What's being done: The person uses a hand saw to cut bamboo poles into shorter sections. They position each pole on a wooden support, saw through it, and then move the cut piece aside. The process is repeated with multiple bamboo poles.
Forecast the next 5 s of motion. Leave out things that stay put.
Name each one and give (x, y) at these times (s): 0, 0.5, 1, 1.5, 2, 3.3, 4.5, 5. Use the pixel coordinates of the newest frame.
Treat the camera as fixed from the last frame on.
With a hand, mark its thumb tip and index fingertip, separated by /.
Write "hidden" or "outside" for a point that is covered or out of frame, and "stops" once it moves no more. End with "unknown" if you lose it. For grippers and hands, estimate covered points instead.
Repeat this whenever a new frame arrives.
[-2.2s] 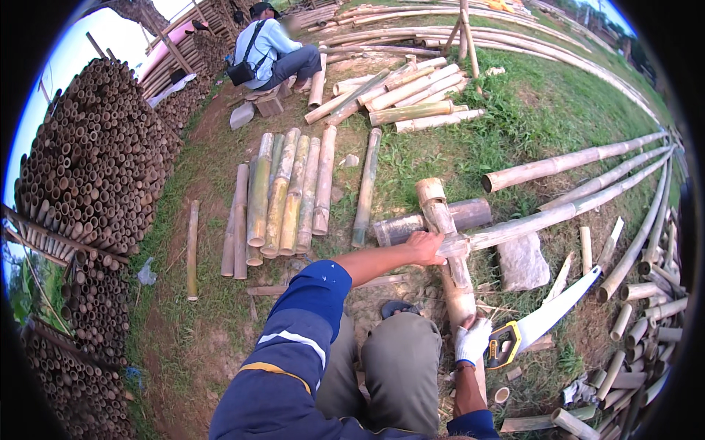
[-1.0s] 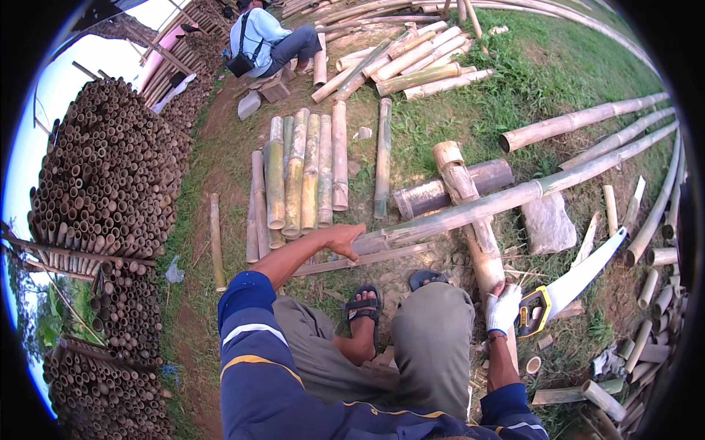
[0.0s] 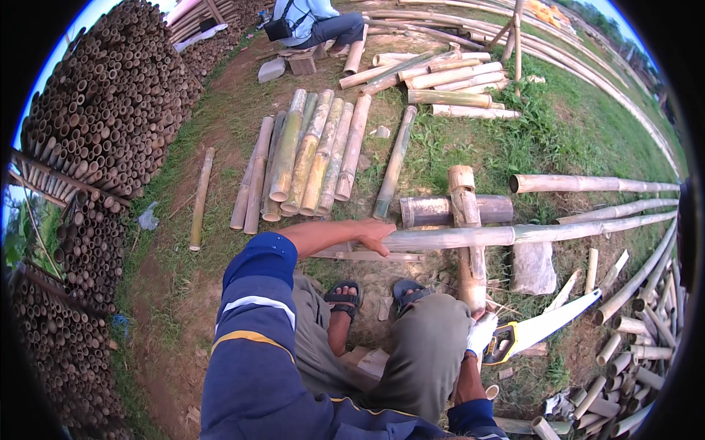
long pale bamboo pole: (515, 234) (483, 236) stops
thin flat bamboo measuring stick: (347, 255) (347, 255) (347, 255) (327, 268) (357, 284) (417, 241) (413, 219) (404, 220)
left hand: (384, 258)/(389, 233) (341, 256)/(359, 232) (392, 274)/(394, 263) (350, 274)/(344, 258) (345, 295)/(347, 276) (404, 247)/(418, 224) (414, 231)/(416, 208) (392, 231)/(392, 216)

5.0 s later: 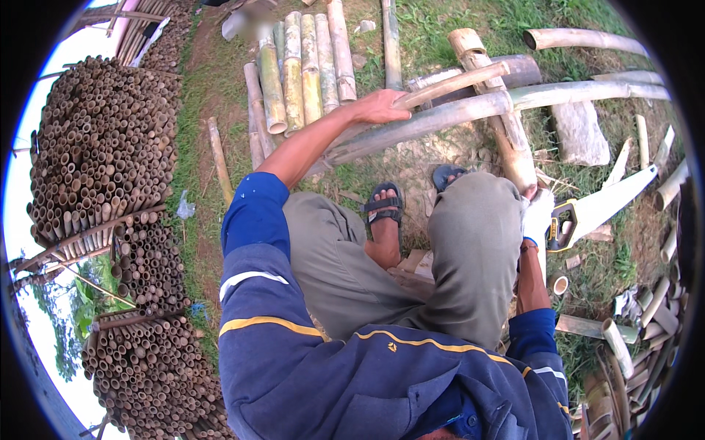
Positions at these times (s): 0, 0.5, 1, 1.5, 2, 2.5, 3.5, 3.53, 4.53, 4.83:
thin flat bamboo measuring stick: (410, 100) (422, 107) (425, 110) (421, 111) (427, 109) stops
left hand: (410, 117)/(408, 102) (418, 123)/(418, 101) (426, 123)/(420, 102) (431, 120)/(422, 108) (430, 120)/(421, 109) (427, 118)/(420, 105) stops

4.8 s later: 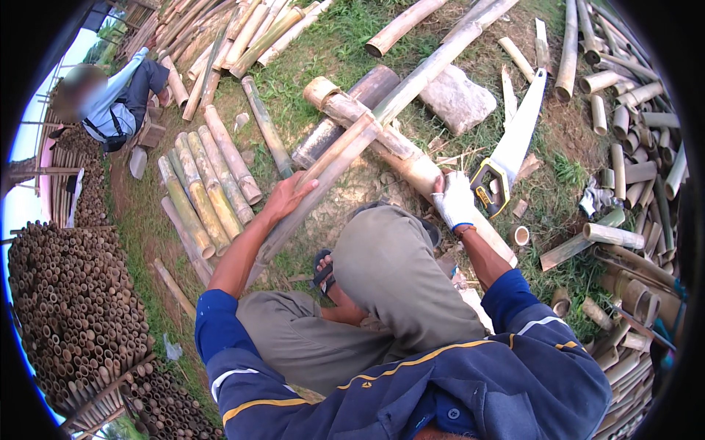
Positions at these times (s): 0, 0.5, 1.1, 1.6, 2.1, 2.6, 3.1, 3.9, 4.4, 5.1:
long pale bamboo pole: (384, 111) (384, 111) (379, 117) (389, 108) (431, 67) (430, 68) (443, 55) (452, 48) stops
thin flat bamboo measuring stick: (308, 177) (295, 179) (285, 230) stops
hand saw with yellow and black handle: (512, 146) (512, 146) (512, 146) (512, 146) (512, 146) (512, 146) (512, 146) (511, 145) (516, 141) (403, 153)
left hand: (316, 181)/(308, 175) (302, 181)/(293, 177) (306, 228)/(293, 209) (310, 216)/(293, 199) (360, 142)/(339, 118) (313, 228)/(292, 202) (319, 200)/(307, 183) (365, 163)/(341, 140) (361, 156)/(345, 145) (355, 160)/(341, 149)
right hand: (439, 178)/(447, 172) (441, 179)/(447, 171) (440, 179)/(448, 171) (440, 182)/(445, 173) (439, 180)/(446, 172) (440, 180)/(446, 171) (438, 182)/(445, 174) (478, 194)/(486, 190) (485, 193)/(493, 182) (449, 212)/(437, 207)

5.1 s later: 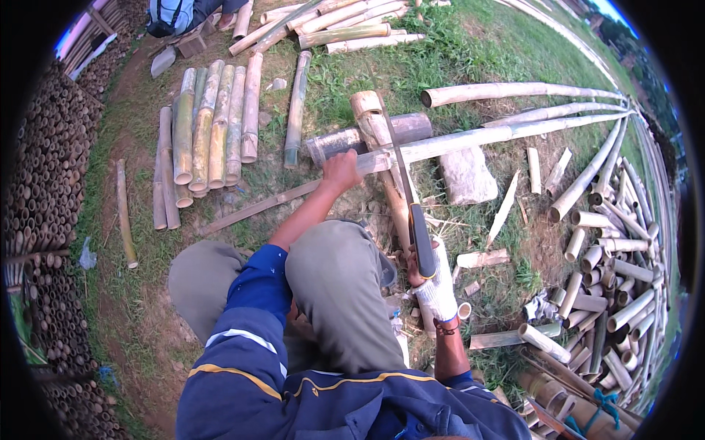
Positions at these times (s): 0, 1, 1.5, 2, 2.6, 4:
hand saw with yellow and black handle: (409, 192) (388, 193) (394, 196) (394, 202) (392, 199) (400, 224)
right hand: (422, 260)/(413, 251) (396, 261)/(403, 245) (402, 263)/(410, 245) (405, 260)/(413, 231) (408, 269)/(420, 241) (409, 294)/(423, 264)

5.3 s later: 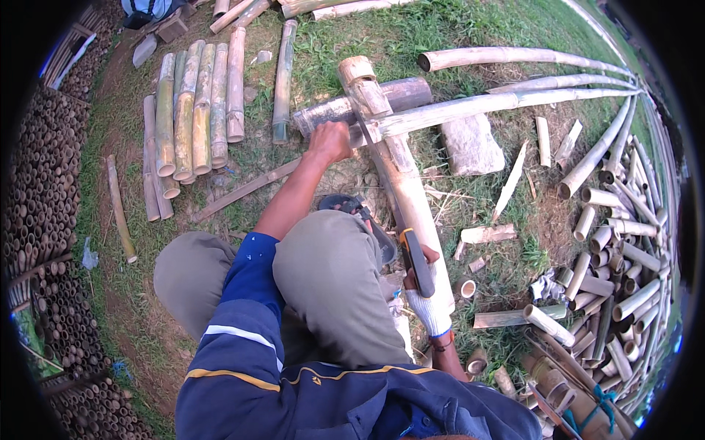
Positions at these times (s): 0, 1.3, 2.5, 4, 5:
long pale bamboo pole: (493, 102) (492, 103) (514, 103) (495, 103) (505, 102)
hand saw with yellow and black handle: (393, 203) (393, 222) (381, 180) (397, 226) (373, 142)
right hand: (407, 271)/(414, 242) (414, 298)/(420, 271) (391, 255)/(403, 230) (413, 306)/(419, 278) (386, 207)/(395, 178)

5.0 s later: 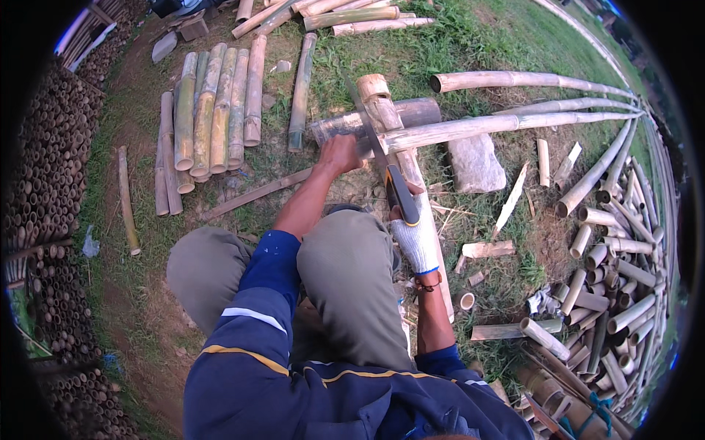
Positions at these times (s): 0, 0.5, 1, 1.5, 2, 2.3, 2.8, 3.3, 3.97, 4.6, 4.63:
long pale bamboo pole: (504, 123) (498, 124) (509, 123) (505, 125) (503, 119) (497, 125) (491, 124) (493, 122) (482, 126) stops
hand saw with yellow and black handle: (382, 157) (383, 174) (387, 221) (392, 241) (377, 201) (385, 206) (400, 255) (385, 201) (385, 183) (383, 152) (385, 158)
right hand: (391, 218)/(401, 191) (395, 239)/(403, 212) (396, 286)/(409, 257) (394, 313)/(406, 281) (383, 270)/(398, 237) (390, 255)/(400, 230) (404, 318)/(418, 289) (393, 265)/(402, 246) (399, 248)/(411, 229) (406, 227)/(409, 212) (411, 240)/(413, 227)

